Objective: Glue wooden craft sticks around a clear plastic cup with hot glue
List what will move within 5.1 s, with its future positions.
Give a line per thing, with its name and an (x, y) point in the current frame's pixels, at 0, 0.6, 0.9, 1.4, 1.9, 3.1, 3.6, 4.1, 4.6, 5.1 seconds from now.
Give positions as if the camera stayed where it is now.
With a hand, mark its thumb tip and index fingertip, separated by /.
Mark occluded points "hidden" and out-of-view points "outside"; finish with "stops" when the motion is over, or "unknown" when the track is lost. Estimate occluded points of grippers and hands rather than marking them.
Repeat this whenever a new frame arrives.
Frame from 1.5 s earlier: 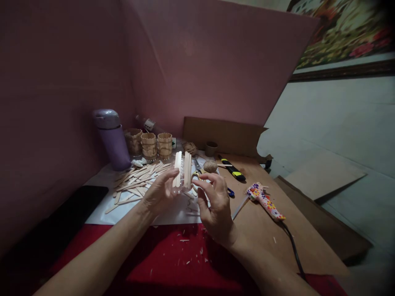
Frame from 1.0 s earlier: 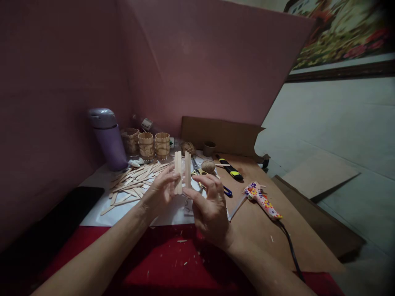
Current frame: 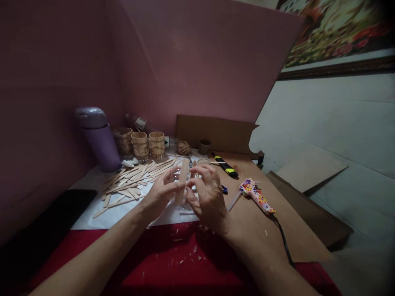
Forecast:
clear plastic cup covered with craft sticks: (185, 182) (180, 177) (183, 178) (187, 181) (187, 182) (186, 180) (179, 179) (176, 178) (176, 176) (175, 171)
left hand: (188, 182)/(186, 168) (182, 177)/(185, 170) (186, 178)/(186, 168) (188, 181)/(187, 169) (189, 183)/(187, 169) (186, 177)/(191, 168) (178, 174)/(185, 173) (175, 171)/(186, 171) (175, 170)/(184, 170) (173, 166)/(182, 168)
right hand: (190, 186)/(186, 186) (192, 193)/(189, 195) (189, 191)/(182, 182) (191, 189)/(186, 184) (193, 189)/(189, 188) (193, 191)/(186, 183) (196, 188)/(188, 177) (192, 192)/(184, 178) (194, 196)/(182, 182) (182, 198)/(184, 208)

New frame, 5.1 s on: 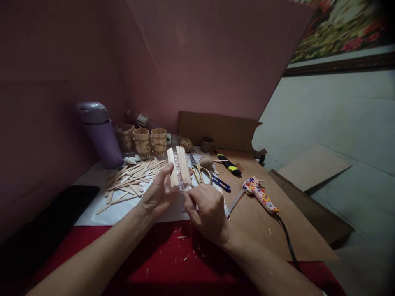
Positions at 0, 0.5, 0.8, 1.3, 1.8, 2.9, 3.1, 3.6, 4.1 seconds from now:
clear plastic cup covered with craft sticks: (178, 169) (173, 167) (178, 171) (190, 179) (187, 178) (183, 172) (182, 173) (183, 173) (192, 181)
floral hot glue gun: (258, 192) (258, 192) (258, 192) (258, 192) (258, 192) (256, 189) (256, 188) (274, 184) (228, 197)
left hand: (176, 163)/(185, 165) (173, 164)/(176, 159) (178, 169)/(182, 161) (191, 176)/(192, 166) (190, 175)/(193, 167) (186, 170)/(187, 164) (184, 169)/(186, 165) (186, 170)/(185, 165) (192, 174)/(197, 174)
right hand: (186, 195)/(188, 206) (194, 213)/(204, 232) (208, 177)/(204, 174) (192, 191)/(190, 174) (189, 194)/(187, 183) (233, 172)/(228, 173) (251, 191)/(259, 185) (266, 186)/(272, 195) (224, 212)/(233, 239)

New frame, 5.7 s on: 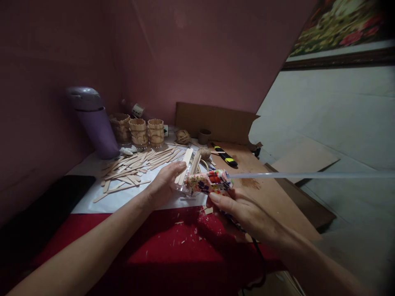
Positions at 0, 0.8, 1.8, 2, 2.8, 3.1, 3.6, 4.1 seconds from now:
floral hot glue gun: (211, 183) (212, 182) (213, 181) (214, 180) (218, 177) (220, 175) (224, 172) (226, 170)
left hand: (189, 163)/(195, 163) (189, 163)/(192, 165) (192, 165)/(193, 164) (193, 165)/(194, 164) (194, 166)/(195, 163) (194, 166)/(196, 165) (195, 168)/(197, 164) (196, 170)/(198, 167)
right hand: (208, 194)/(221, 218) (208, 192)/(225, 224) (210, 190)/(224, 220) (210, 190)/(223, 219) (213, 186)/(223, 215) (214, 184)/(226, 212) (217, 181)/(220, 202) (219, 177)/(222, 197)

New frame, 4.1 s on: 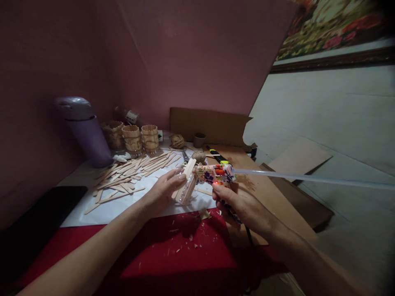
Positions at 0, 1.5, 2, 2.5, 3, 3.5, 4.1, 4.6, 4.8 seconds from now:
right hand: (211, 182)/(215, 202) (214, 180)/(217, 200) (213, 180)/(213, 196) (214, 181)/(214, 199) (213, 182)/(216, 202) (213, 182)/(217, 203) (214, 180)/(212, 198) stops

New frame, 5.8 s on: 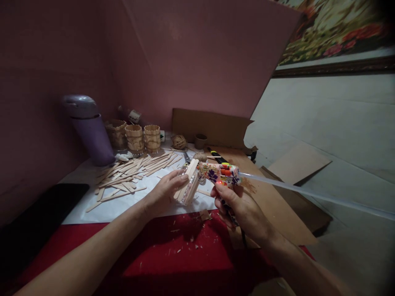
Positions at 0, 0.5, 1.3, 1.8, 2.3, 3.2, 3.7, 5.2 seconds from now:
clear plastic cup covered with craft sticks: (188, 183) (188, 184) (187, 184) (189, 184) (179, 170) (154, 151) (165, 160) (188, 181)
floral hot glue gun: (221, 175) (221, 173) (219, 176) (222, 172) (249, 183) (247, 190) stops
wooden craft stick: hidden hidden hidden hidden hidden (168, 181) (199, 159) (192, 179)
left hand: (191, 175)/(194, 174) (191, 176)/(196, 175) (191, 175)/(194, 177) (192, 176)/(194, 177) (177, 164)/(184, 167) (149, 146)/(158, 145) (162, 154)/(172, 154) (189, 173)/(194, 176)
right hand: (215, 180)/(213, 199) (216, 178)/(213, 195) (215, 181)/(210, 196) (219, 179)/(213, 192) (244, 186)/(245, 191) (171, 184)/(170, 181) (196, 155)/(203, 139) (198, 162)/(199, 158)

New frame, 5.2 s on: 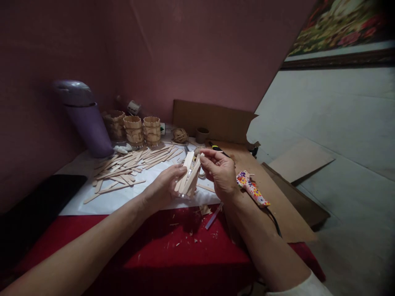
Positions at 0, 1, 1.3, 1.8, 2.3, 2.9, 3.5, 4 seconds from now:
clear plastic cup covered with craft sticks: (188, 175) (189, 177) (190, 178) (190, 178) (187, 176) (187, 174) (183, 167) (179, 167)
wooden craft stick: (193, 173) (194, 177) (194, 177) (193, 179) (190, 176) (189, 174) (186, 167) (182, 166)
left hand: (189, 167)/(194, 170) (195, 173)/(191, 167) (198, 175)/(191, 168) (197, 178)/(190, 166) (193, 173)/(192, 165) (192, 173)/(187, 160) (186, 165)/(190, 156) (182, 164)/(184, 157)
right hand: (199, 155)/(200, 152) (199, 156)/(199, 152) (199, 157)/(198, 154) (198, 156)/(199, 153) (190, 166)/(196, 153) (189, 165)/(197, 152) (188, 166)/(195, 150) (187, 169)/(193, 152)

